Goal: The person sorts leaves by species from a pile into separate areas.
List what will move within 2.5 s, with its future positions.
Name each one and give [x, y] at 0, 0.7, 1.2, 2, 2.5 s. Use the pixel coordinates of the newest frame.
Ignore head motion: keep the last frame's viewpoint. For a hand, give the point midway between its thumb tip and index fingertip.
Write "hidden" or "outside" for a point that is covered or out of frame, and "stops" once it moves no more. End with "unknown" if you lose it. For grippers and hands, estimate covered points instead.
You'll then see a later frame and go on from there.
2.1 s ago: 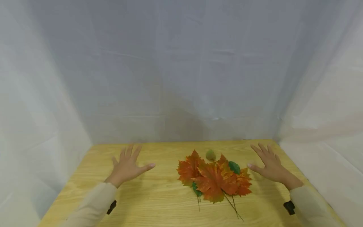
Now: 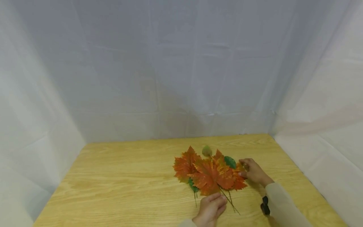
left hand: [217, 193] [222, 191] [223, 188] [222, 188] [224, 194]

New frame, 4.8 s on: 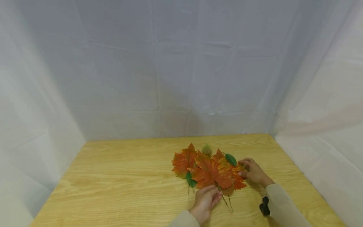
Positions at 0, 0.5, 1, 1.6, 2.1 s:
left hand: [211, 184] [218, 188] [221, 186] [218, 185] [216, 182]

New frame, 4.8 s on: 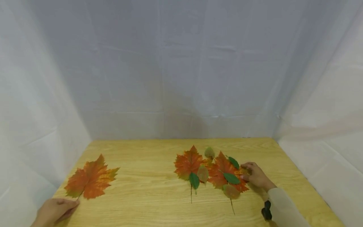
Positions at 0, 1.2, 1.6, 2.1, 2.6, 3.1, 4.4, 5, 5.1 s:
small green leaf: [195, 181] [195, 181] [195, 181] [194, 181] [194, 180] [207, 195] [207, 204] stops
right hand: [234, 169] [234, 169] [233, 169] [233, 169] [234, 170] [234, 169] [235, 166] [221, 172] [221, 174]

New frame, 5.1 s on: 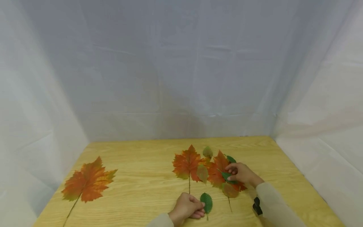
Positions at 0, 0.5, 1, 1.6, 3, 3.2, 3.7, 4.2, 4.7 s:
small green leaf: [229, 178] [230, 177] [230, 177] [232, 170] [220, 204] stops
right hand: [220, 172] [221, 173] [222, 174] [225, 170] [213, 194] [213, 196] [213, 193] [212, 192] [211, 190]

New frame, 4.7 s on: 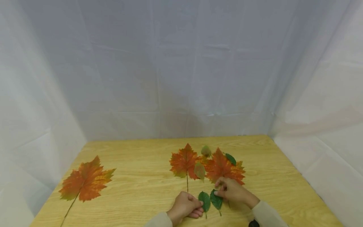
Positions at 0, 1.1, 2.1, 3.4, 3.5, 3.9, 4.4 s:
small green leaf: [230, 159] [231, 158] [232, 151] [231, 195] [231, 197] stops
right hand: [208, 187] [226, 152] [227, 152] [227, 195] [228, 197] [224, 198] [225, 199]

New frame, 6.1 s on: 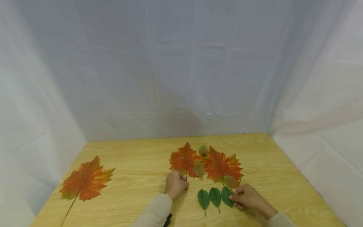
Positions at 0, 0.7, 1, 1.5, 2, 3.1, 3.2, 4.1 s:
orange maple leaf: [185, 160] [187, 159] [185, 159] [177, 151] [149, 156] [133, 178] stops
left hand: [182, 182] [179, 181] [181, 179] [171, 170] [144, 176] [123, 202] stops

